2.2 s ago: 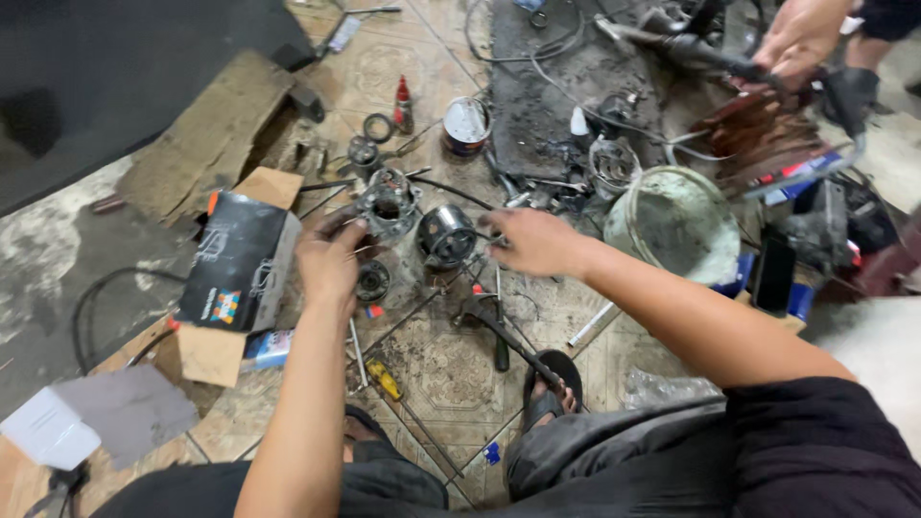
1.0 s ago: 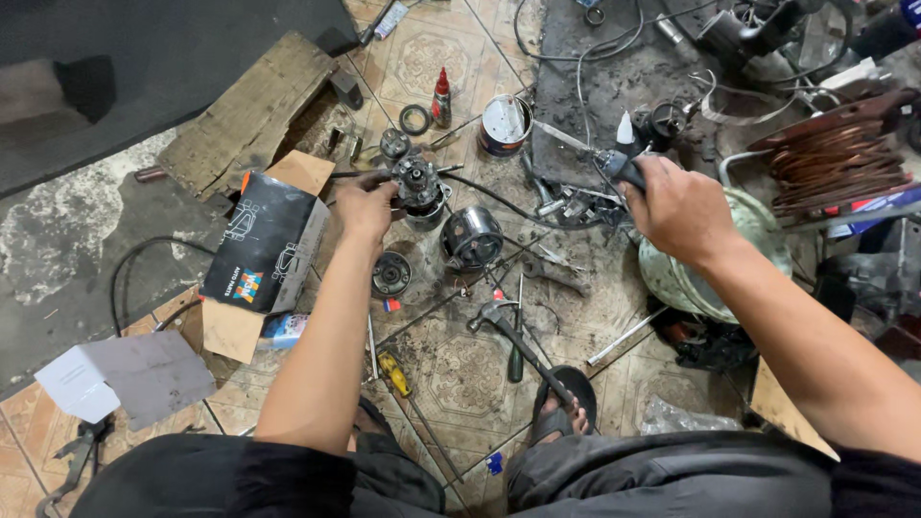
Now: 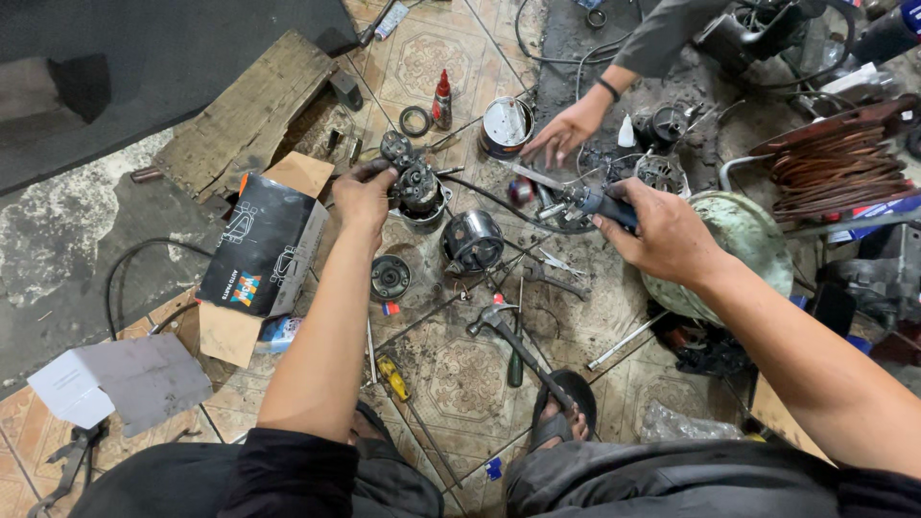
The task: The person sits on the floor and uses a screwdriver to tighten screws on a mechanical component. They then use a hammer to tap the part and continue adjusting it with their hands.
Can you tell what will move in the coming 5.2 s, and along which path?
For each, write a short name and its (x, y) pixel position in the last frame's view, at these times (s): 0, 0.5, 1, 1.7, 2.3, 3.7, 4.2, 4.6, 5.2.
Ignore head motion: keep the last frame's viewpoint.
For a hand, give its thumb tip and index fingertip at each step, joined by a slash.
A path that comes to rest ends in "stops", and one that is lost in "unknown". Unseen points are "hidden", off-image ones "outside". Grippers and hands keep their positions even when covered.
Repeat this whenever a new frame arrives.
soldering iron with dark handle: (590, 199) (590, 203) (568, 212) (677, 131) (595, 129) (472, 130) (469, 143) (481, 134) (522, 196)
strand of silver solder wire: hidden hidden hidden hidden hidden (414, 190) (427, 193) (287, 216) (268, 196)
small blue and red solder spool: (521, 191) (521, 191) (521, 191) (521, 191) (521, 191) (455, 190) stops
left hand: (393, 170)/(389, 163) (398, 174)/(396, 164) (384, 169)/(373, 160) (610, 210)/(611, 188) (530, 179)/(498, 177) (374, 201)/(373, 198) (405, 203)/(394, 204) (402, 198)/(399, 191) (412, 206)/(402, 202)
right hand: (599, 226)/(617, 200) (599, 230)/(614, 204) (576, 235)/(594, 209) (669, 170)/(685, 150) (571, 146)/(547, 135) (474, 182)/(486, 181) (463, 186)/(466, 183) (491, 173)/(513, 173) (548, 218)/(544, 198)

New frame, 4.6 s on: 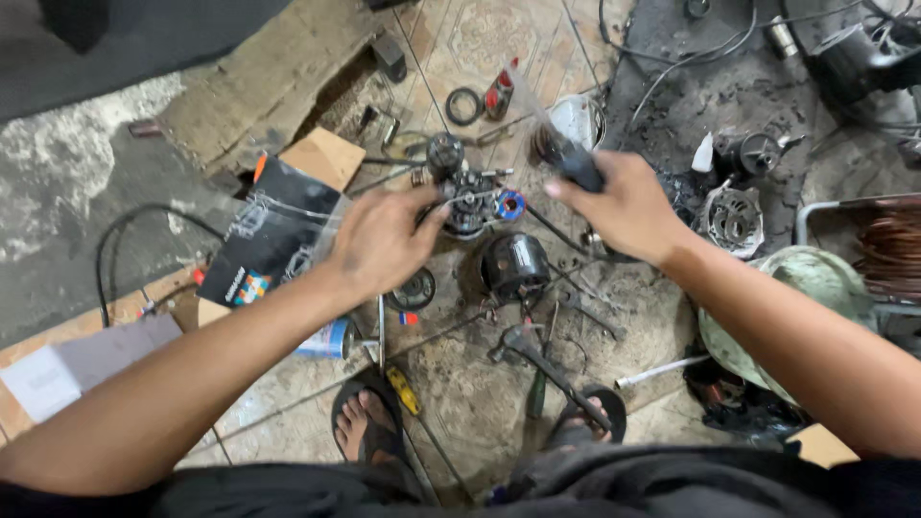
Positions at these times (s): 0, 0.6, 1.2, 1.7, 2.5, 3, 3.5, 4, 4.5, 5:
soldering iron with dark handle: (555, 148) (589, 231) (579, 228) (579, 229) (580, 228) (579, 230) (578, 228) (580, 229) (581, 235) (582, 237)
strand of silver solder wire: (309, 214) (289, 194) (311, 186) (312, 184) (313, 179) (317, 180) (322, 198) (307, 218) stops
left hand: (447, 210)/(443, 197) (457, 223)/(446, 216) (467, 223)/(456, 214) (470, 222)/(458, 212) (474, 222)/(459, 213) (476, 226)/(464, 215) (464, 199)/(467, 181) (465, 244)/(441, 184) (450, 235)/(453, 177) (457, 239)/(449, 178)
right hand: (554, 191)/(578, 190) (609, 252)/(608, 226) (601, 248)/(600, 220) (600, 246)/(599, 219) (602, 247)/(599, 219) (600, 246)/(600, 220) (599, 247)/(598, 220) (599, 248)/(599, 219) (602, 255)/(601, 228) (602, 259)/(600, 227)

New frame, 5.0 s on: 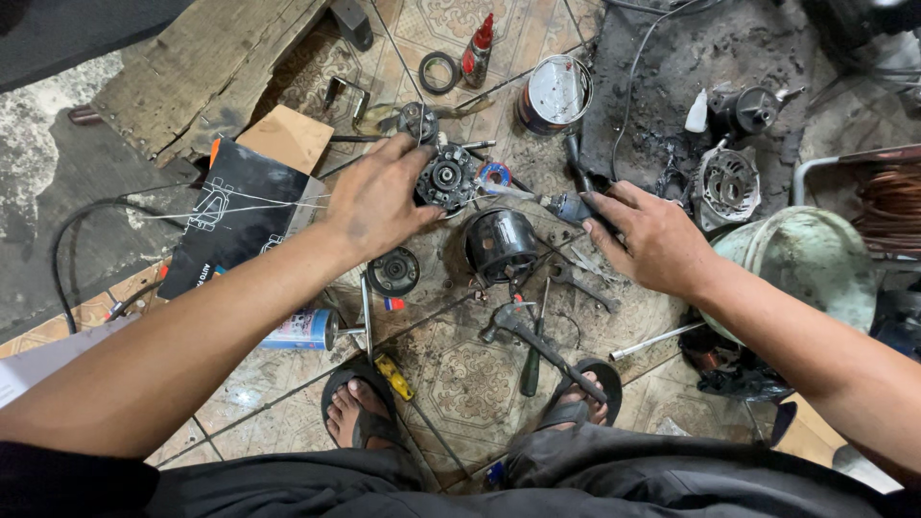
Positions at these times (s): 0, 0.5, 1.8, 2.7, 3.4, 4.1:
right hand: (591, 230)/(589, 196) (587, 235)/(590, 199) (603, 229)/(608, 195) (578, 236)/(580, 208) (581, 233)/(585, 203) (582, 230)/(585, 201)

